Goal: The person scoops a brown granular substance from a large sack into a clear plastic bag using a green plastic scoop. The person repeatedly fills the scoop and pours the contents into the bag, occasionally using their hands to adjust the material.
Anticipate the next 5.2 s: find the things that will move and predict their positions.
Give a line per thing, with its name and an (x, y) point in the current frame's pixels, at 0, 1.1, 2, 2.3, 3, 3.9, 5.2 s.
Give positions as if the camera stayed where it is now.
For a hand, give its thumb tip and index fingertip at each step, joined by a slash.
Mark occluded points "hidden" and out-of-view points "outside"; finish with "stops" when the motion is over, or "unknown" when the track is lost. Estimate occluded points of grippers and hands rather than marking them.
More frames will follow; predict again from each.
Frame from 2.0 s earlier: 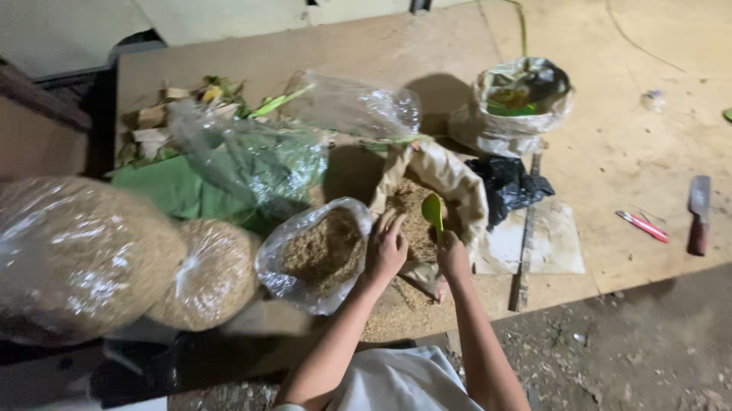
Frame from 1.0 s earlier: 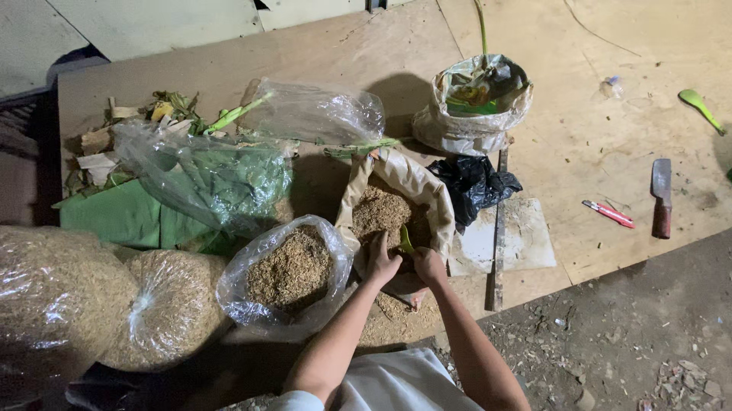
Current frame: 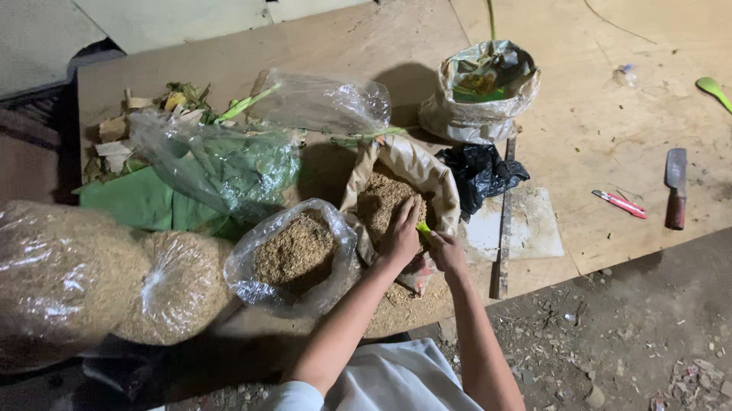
green plastic scoop: (422, 227) (298, 239) (409, 237) (405, 236) (396, 244) (415, 227) (300, 234)
left hand: (409, 230)/(415, 197) (298, 266)/(276, 242) (398, 247)/(375, 220) (400, 243)/(381, 218) (397, 247)/(382, 223) (409, 233)/(408, 202) (295, 265)/(284, 248)
right hand: (433, 233)/(425, 234) (318, 257)/(318, 249) (416, 250)/(416, 251) (410, 244)/(408, 243) (406, 249)/(399, 246) (427, 236)/(417, 232) (321, 255)/(314, 241)

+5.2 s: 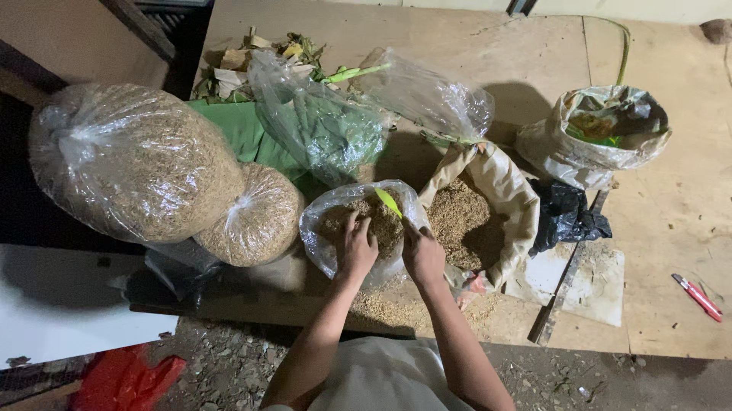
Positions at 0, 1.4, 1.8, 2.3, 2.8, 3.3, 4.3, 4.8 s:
green plastic scoop: (392, 205) (395, 198) (405, 206) (476, 220) (461, 240) (461, 237) (401, 210) (431, 201)
left hand: (372, 234)/(368, 214) (349, 196)/(340, 181) (361, 201)/(350, 182) (452, 236)/(455, 233) (456, 246)/(441, 226) (454, 248)/(445, 225) (384, 234)/(391, 233) (412, 234)/(418, 239)
right hand: (406, 232)/(403, 217) (415, 224)/(413, 213) (427, 233)/(422, 221) (486, 249)/(484, 245) (468, 251)/(467, 253) (474, 248)/(470, 248) (423, 233)/(416, 227) (450, 235)/(450, 222)

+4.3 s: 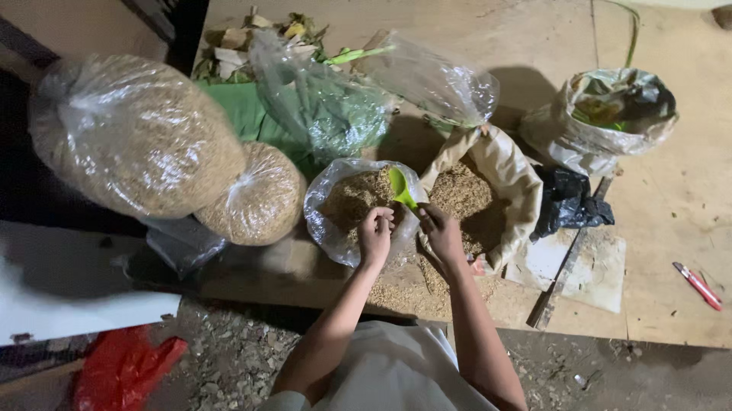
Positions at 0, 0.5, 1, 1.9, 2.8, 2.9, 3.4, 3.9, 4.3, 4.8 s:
green plastic scoop: (403, 193) (434, 185) (472, 223) (477, 219) (400, 186) (414, 182) (496, 211) (465, 225) (480, 222) (458, 196)
left hand: (384, 217)/(392, 216) (413, 218)/(418, 223) (442, 248)/(437, 227) (449, 244)/(445, 222) (424, 237)/(427, 226) (431, 233)/(433, 218) (446, 237)/(446, 220) (444, 237)/(442, 219) (443, 240)/(439, 223) (438, 243)/(440, 227)
right hand: (424, 217)/(417, 210) (451, 220)/(451, 207) (478, 244)/(475, 239) (488, 237)/(488, 234) (428, 213)/(423, 200) (438, 209)/(435, 194) (502, 233)/(504, 227) (471, 233)/(471, 232) (486, 234)/(487, 233) (469, 214)/(466, 212)

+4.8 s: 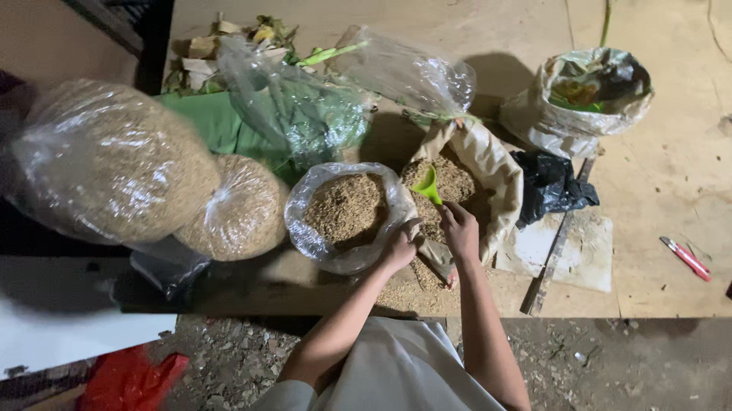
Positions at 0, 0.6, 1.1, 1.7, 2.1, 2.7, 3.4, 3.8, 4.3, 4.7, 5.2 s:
green plastic scoop: (430, 191) (376, 194) (471, 208) (444, 219) (453, 210) (379, 194) (440, 185) (474, 213) (466, 211) (455, 211) (444, 212)
left hand: (417, 239)/(419, 222) (405, 233)/(407, 217) (436, 221)/(430, 203) (431, 228)/(426, 207) (437, 212)/(430, 192) (324, 197)/(324, 188) (370, 192)/(379, 204) (439, 201)/(437, 188) (449, 217)/(427, 192) (447, 220)/(428, 192) (447, 227)/(429, 200)
right hand: (442, 207)/(441, 205) (403, 223)/(399, 208) (474, 228)/(477, 221) (455, 228)/(455, 228) (467, 225)/(459, 225) (401, 213)/(397, 208) (446, 218)/(451, 205) (479, 237)/(481, 229) (467, 231)/(463, 225) (454, 227)/(451, 225) (453, 228)/(450, 223)

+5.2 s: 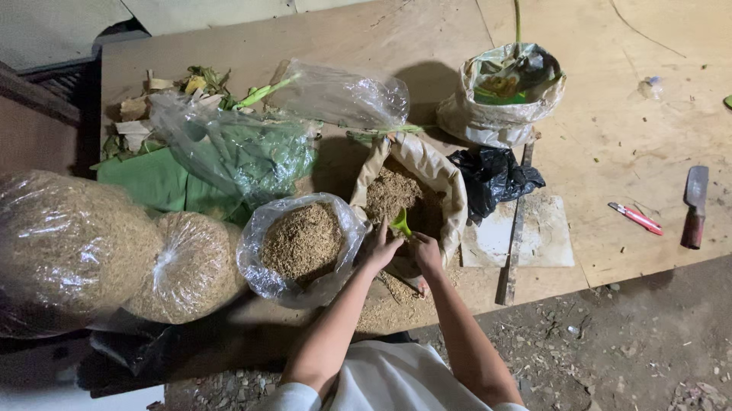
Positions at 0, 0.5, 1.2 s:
green plastic scoop: (401, 225) (414, 221) (313, 231)
left hand: (405, 240)/(385, 216) (401, 232)/(386, 202) (266, 248)/(257, 233)
right hand: (413, 239)/(410, 234) (427, 239)/(422, 232) (338, 247)/(328, 236)

